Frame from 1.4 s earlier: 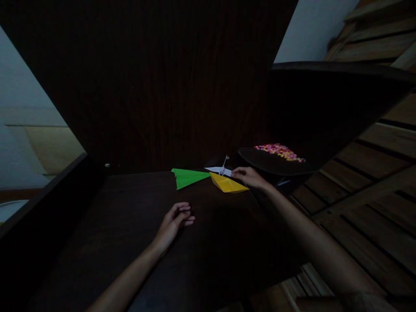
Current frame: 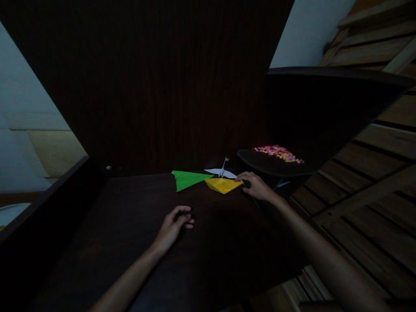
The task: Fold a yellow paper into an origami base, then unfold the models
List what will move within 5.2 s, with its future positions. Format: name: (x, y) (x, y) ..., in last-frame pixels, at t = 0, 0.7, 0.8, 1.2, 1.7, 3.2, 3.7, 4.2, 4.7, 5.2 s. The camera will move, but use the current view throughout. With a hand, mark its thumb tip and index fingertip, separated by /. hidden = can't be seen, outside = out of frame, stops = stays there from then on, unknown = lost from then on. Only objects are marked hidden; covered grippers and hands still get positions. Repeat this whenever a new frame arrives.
left hand: (191, 214)/(191, 210) (177, 210)/(177, 202) (173, 211)/(173, 202) (172, 222)/(177, 208) (171, 224)/(175, 205) unknown
right hand: (244, 188)/(234, 182) (237, 185)/(231, 177) (231, 188)/(224, 180) (198, 218)/(193, 205) (194, 220)/(189, 203) stops

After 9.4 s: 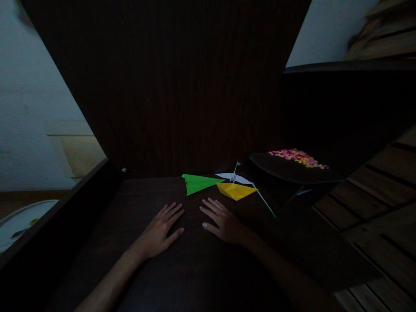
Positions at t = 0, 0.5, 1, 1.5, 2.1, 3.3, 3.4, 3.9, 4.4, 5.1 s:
green origami paper: (198, 183) (198, 183) (198, 183) (198, 183) (209, 181) (182, 220) (183, 222) (180, 229) (183, 229) (186, 230)
left hand: (182, 230)/(186, 211) (182, 230)/(186, 211) (182, 230)/(186, 211) (187, 196)/(191, 185) (210, 185)/(210, 179) (186, 205)/(191, 204) (186, 206)/(190, 206) (184, 210)/(182, 202) (183, 213)/(179, 197) (185, 218)/(186, 201)

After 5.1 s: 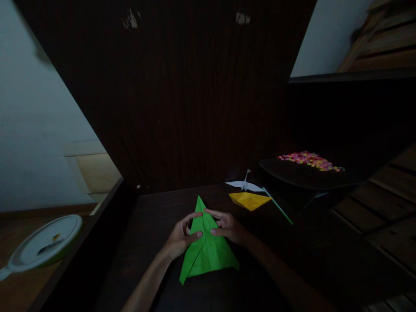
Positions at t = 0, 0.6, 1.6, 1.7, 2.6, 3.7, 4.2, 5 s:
green origami paper: (206, 247) (211, 259) (204, 268) (203, 267) (203, 269) (201, 273) (195, 272) (208, 263)
left hand: (204, 236)/(203, 216) (210, 235)/(205, 226) (210, 235)/(201, 229) (209, 233)/(201, 228) (199, 230)/(201, 220) (192, 238)/(192, 214) (186, 236)/(185, 229) (188, 223)/(187, 222)
right hand: (211, 234)/(203, 211) (209, 226)/(203, 213) (207, 221)/(209, 211) (207, 221)/(210, 216) (211, 226)/(207, 220) (210, 228)/(208, 217) (215, 221)/(207, 218) (196, 214)/(192, 213)

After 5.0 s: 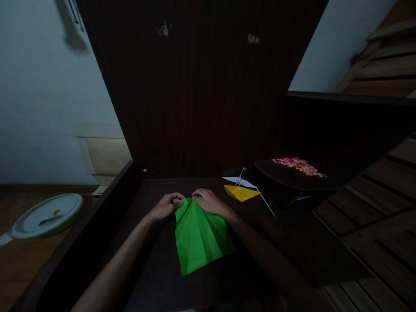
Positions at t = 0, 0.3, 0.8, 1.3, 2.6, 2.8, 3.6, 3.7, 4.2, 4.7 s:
green origami paper: (200, 236) (188, 202) (192, 209) stops
left hand: (188, 202)/(186, 203) (179, 180)/(180, 180) (171, 237)/(184, 231) (180, 230)/(181, 232) (178, 214)/(176, 215) (175, 214)/(175, 214) (176, 213)/(175, 212) (174, 215)/(174, 214) (177, 219)/(176, 215) (177, 216)/(173, 218)
right hand: (194, 198)/(191, 197) (196, 187)/(192, 178) (209, 226)/(199, 224) (208, 227)/(204, 226) (211, 216)/(213, 212) (210, 213)/(217, 214) (211, 217)/(213, 216) (211, 217)/(214, 217) (212, 210)/(213, 210) unknown

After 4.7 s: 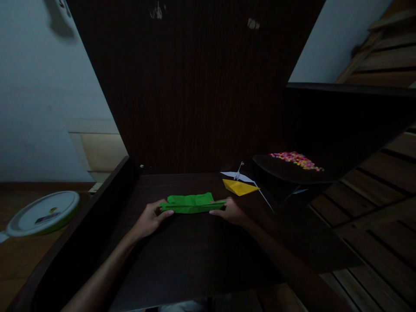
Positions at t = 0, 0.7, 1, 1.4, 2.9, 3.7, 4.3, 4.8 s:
green origami paper: (190, 204) (189, 206) (190, 205) (192, 205) (195, 218) stops
left hand: (175, 211)/(171, 213) (175, 211)/(176, 209) (175, 211)/(174, 210) (175, 213)/(173, 215) (196, 250)/(196, 216) (193, 250)/(195, 220) (188, 248)/(191, 220) (184, 251)/(188, 220)

